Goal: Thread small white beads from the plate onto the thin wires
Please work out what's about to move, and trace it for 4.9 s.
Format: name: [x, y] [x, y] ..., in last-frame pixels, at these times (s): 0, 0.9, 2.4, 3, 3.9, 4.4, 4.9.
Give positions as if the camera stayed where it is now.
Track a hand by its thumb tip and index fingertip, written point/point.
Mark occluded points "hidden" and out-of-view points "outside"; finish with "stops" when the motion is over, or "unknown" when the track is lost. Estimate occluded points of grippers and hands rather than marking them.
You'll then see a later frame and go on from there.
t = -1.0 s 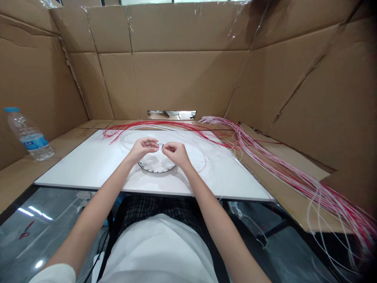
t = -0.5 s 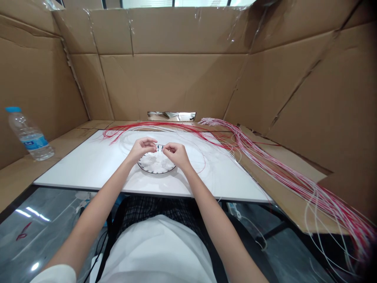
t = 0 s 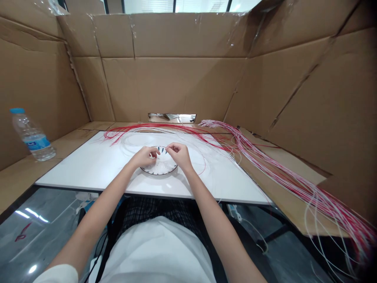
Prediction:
left hand: [154, 160]/[161, 156] [157, 157]/[160, 154] [156, 150]/[156, 142] [157, 150]/[156, 143] [157, 149]/[157, 144] [157, 152]/[158, 146] [157, 153]/[160, 143]
right hand: [168, 149]/[166, 151] [168, 148]/[166, 151] [166, 150]/[165, 153] [166, 151]/[163, 153] [165, 151]/[163, 154] [165, 153]/[163, 153] [160, 154]/[158, 155]

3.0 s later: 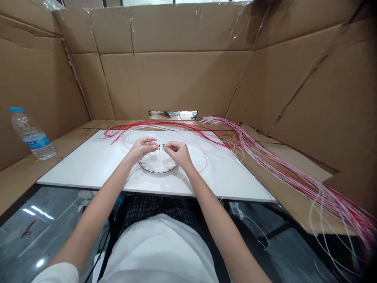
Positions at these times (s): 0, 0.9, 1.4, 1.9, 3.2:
left hand: [157, 147]/[157, 141] [157, 147]/[157, 142] [158, 150]/[159, 144] [158, 151]/[160, 141] [157, 150]/[157, 152]

